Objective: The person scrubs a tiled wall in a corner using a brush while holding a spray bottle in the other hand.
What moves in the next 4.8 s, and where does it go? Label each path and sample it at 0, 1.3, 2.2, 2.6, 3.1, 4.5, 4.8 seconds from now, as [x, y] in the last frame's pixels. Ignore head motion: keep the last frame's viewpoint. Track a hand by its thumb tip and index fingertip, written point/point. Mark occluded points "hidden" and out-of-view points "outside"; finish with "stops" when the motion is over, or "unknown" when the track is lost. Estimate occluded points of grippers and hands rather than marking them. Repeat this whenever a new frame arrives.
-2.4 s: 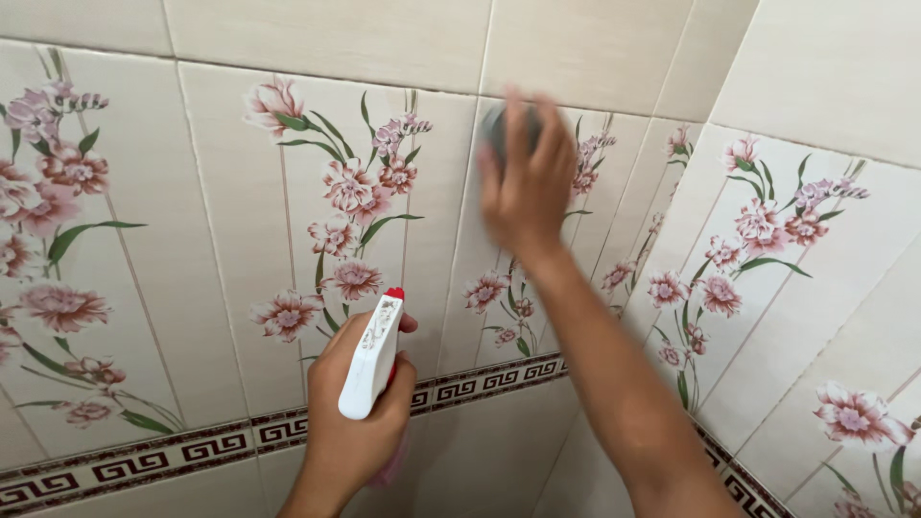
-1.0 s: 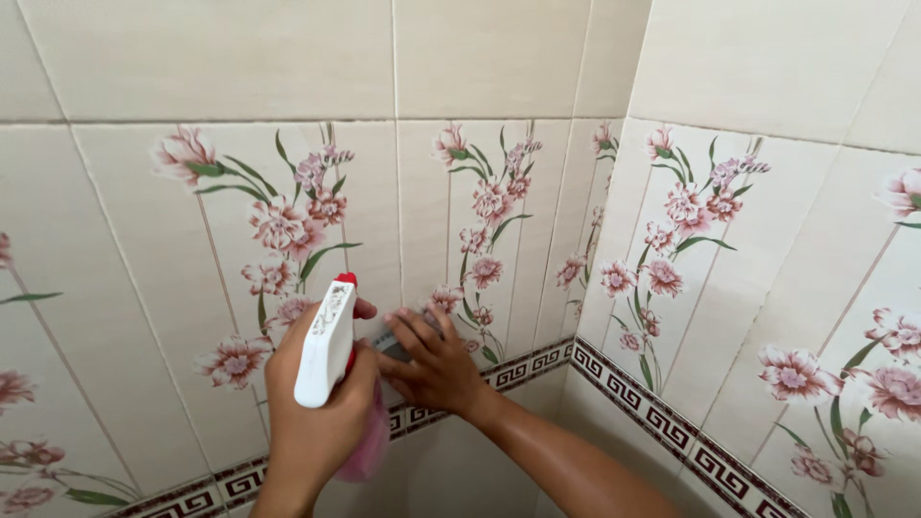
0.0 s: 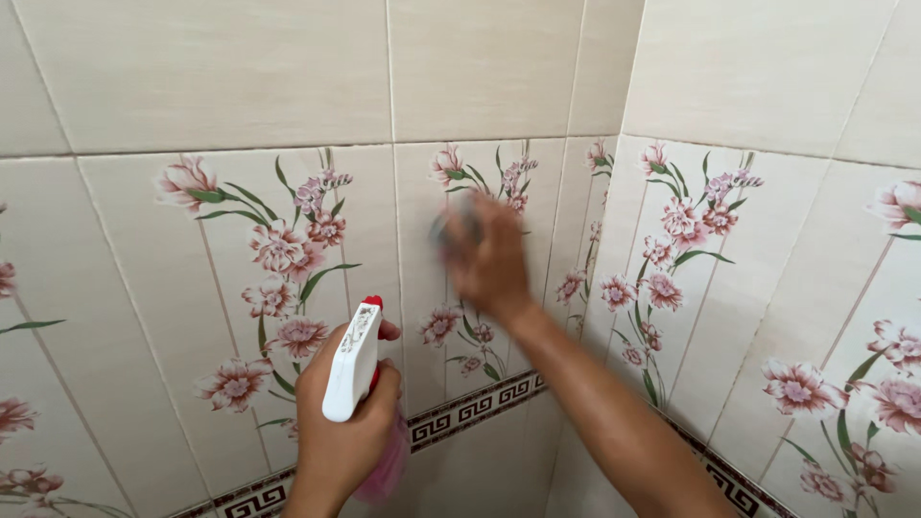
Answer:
pink spray bottle with white head and red nozzle: [357, 374] [363, 422] [395, 517] outside outside outside outside
gray scrub brush: [459, 232] [491, 195] [464, 424] [508, 472] [485, 390] [504, 402] [460, 446]
left hand: [388, 369]/[391, 336] [389, 402]/[390, 374] [410, 510]/[414, 477] outside/[441, 495] outside/[421, 503] outside/[427, 510] outside
right hand: [446, 242]/[447, 210] [476, 202]/[485, 166] [454, 434]/[467, 405] [492, 483]/[513, 455] [468, 405]/[498, 373] [495, 419]/[521, 393] [460, 450]/[478, 422]

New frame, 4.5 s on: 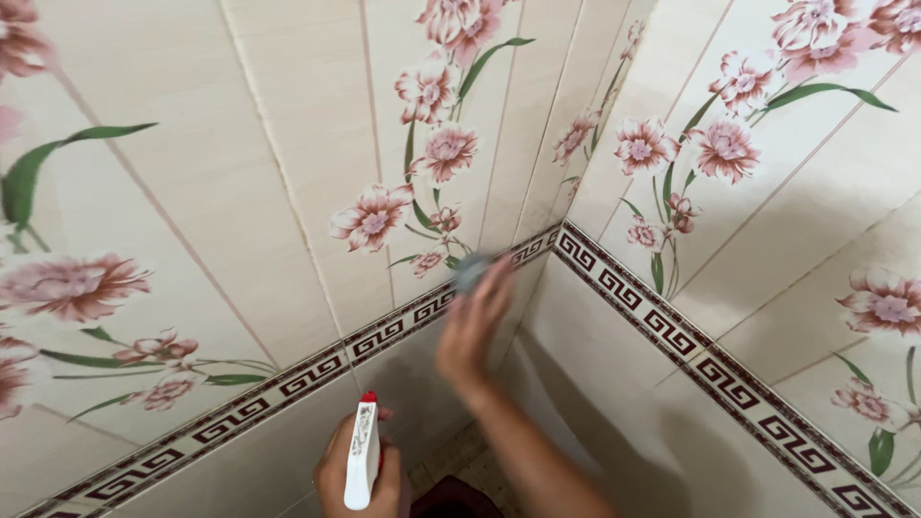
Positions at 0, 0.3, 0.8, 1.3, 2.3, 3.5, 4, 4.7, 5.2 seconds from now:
pink spray bottle with white head and red nozzle: [363, 460] [346, 463] [342, 475] [337, 492] outside outside [352, 510] [340, 514] outside
gray scrub brush: [476, 275] [418, 325] [374, 367] [427, 299] [363, 410] [384, 369] [461, 370] [384, 415] [381, 364]
left hand: [380, 444]/[379, 410] [369, 455]/[367, 426] [367, 462]/[361, 429] [358, 480]/[350, 447] outside/[329, 492] outside/[319, 494] [367, 500]/[363, 472] [357, 501]/[351, 470] [340, 513]/[334, 485]
right hand: [464, 295]/[500, 264] [418, 327]/[441, 297] [384, 381]/[377, 368] [419, 325]/[424, 299] [365, 424]/[351, 421] [377, 388]/[416, 359] [473, 353]/[463, 355] [366, 430]/[399, 400] [363, 388]/[410, 344]

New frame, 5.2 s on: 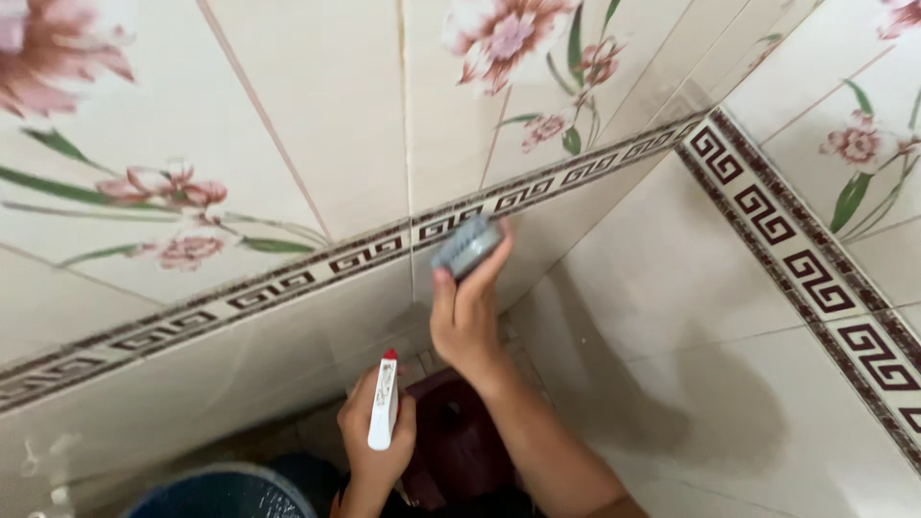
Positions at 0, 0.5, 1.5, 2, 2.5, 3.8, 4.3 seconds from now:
pink spray bottle with white head and red nozzle: [384, 406] [375, 414] [393, 414] [428, 407] [436, 396] [398, 408] [398, 413]
gray scrub brush: [469, 246] [480, 299] [463, 295] [525, 268] [509, 245] [459, 284] [489, 287]
left hand: [403, 394]/[400, 365] [392, 396]/[387, 369] [411, 400]/[404, 368] [444, 397]/[440, 369] [447, 395]/[447, 370] [412, 399]/[406, 384] [413, 405]/[411, 384]
right hand: [448, 268]/[505, 230] [481, 288]/[493, 287] [459, 295]/[488, 295] [522, 275]/[554, 268] [502, 256]/[540, 239] [445, 289]/[459, 278] [499, 277]/[470, 285]

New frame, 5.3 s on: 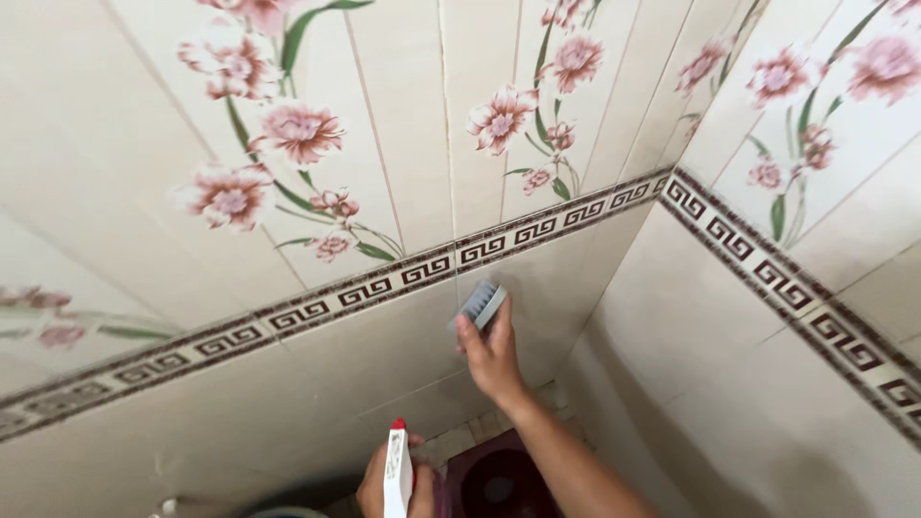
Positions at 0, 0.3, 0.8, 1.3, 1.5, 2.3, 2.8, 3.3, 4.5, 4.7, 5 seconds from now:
pink spray bottle with white head and red nozzle: [397, 475] [416, 509] outside outside outside outside outside outside [357, 467] [358, 467] [339, 477]
gray scrub brush: [481, 308] [499, 363] [581, 442] outside [555, 497] [443, 418] [353, 136] [386, 214] [445, 259] [455, 311] [450, 317]
left hand: [415, 465]/[408, 435] [441, 493]/[438, 455] outside outside outside outside outside outside/[306, 470] [391, 448]/[383, 399] [393, 444]/[384, 392] [377, 454]/[369, 402]
right hand: [462, 320]/[479, 295] [492, 378]/[493, 330] [576, 458]/[573, 370] outside/[555, 449] [565, 507]/[542, 432] [433, 436]/[459, 359] [343, 184]/[337, 73] [353, 253]/[377, 179] [418, 285]/[447, 233] [435, 337]/[453, 304] [435, 338]/[442, 303]

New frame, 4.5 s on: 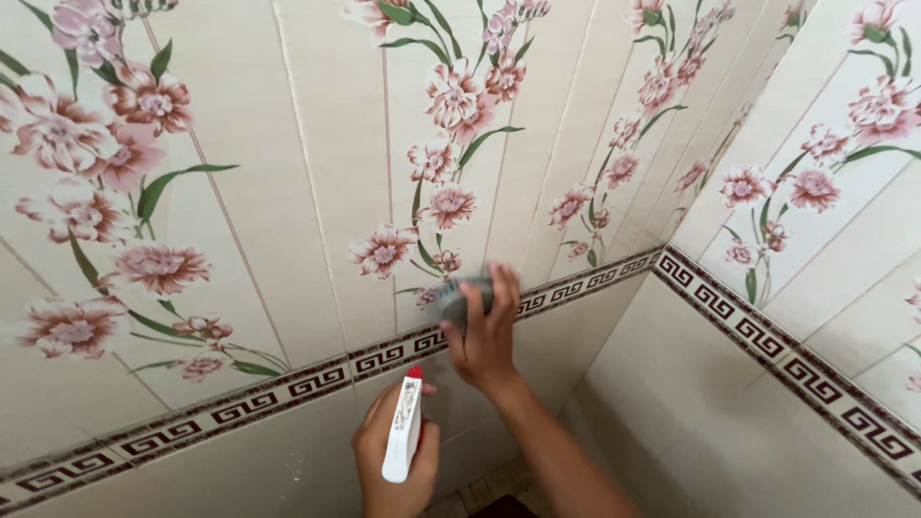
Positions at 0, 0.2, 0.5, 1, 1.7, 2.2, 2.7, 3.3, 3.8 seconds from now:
pink spray bottle with white head and red nozzle: [403, 432] [404, 431] [396, 431] [380, 422] [388, 416] [376, 469] [374, 473] [383, 480] [380, 479]
gray scrub brush: [463, 299] [464, 341] [459, 348] [442, 196] [456, 292] [475, 371] [453, 364] [450, 409] [457, 377]
left hand: [425, 422]/[423, 386] [427, 418]/[424, 380] [419, 419]/[418, 382] [402, 408]/[403, 372] [411, 404]/[412, 368] [398, 457]/[396, 426] [394, 463]/[391, 430] [402, 469]/[398, 435] [401, 470]/[399, 439]
right hand: [443, 317]/[466, 282] [447, 363]/[464, 335] [445, 366]/[455, 336] [424, 220]/[438, 172] [436, 310]/[450, 271] [460, 379]/[488, 355] [436, 369]/[455, 356] [436, 402]/[450, 402] [441, 377]/[457, 371]

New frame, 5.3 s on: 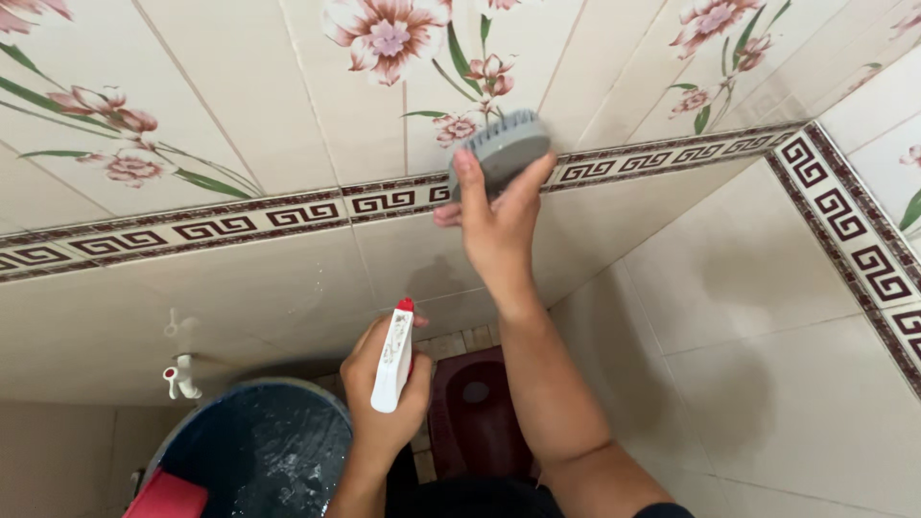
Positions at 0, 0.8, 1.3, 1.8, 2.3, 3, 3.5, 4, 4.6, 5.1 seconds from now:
pink spray bottle with white head and red nozzle: [393, 363] [385, 366] [370, 377] [358, 380] [351, 382] [361, 381] [264, 354] [204, 377] [121, 405] [134, 392]
gray scrub brush: [501, 155] [479, 160] [484, 266] [469, 153] [469, 156] [436, 222] [421, 198] [361, 83] [313, 128] hidden
left hand: [417, 355]/[418, 318] [408, 355]/[406, 320] [395, 365]/[393, 329] [385, 368]/[387, 330] [379, 369]/[379, 329] [394, 372]/[391, 329] [317, 330]/[319, 283] [265, 351]/[251, 287] [192, 369]/[152, 296] [207, 359]/[169, 283]
right hand: [465, 161]/[511, 151] [445, 169]/[486, 160] [468, 261]/[505, 250] [436, 181]/[472, 135] [443, 184]/[464, 138] [425, 242]/[415, 215] [412, 218]/[397, 185] [355, 108]/[287, 69] [286, 158]/[239, 112] unknown

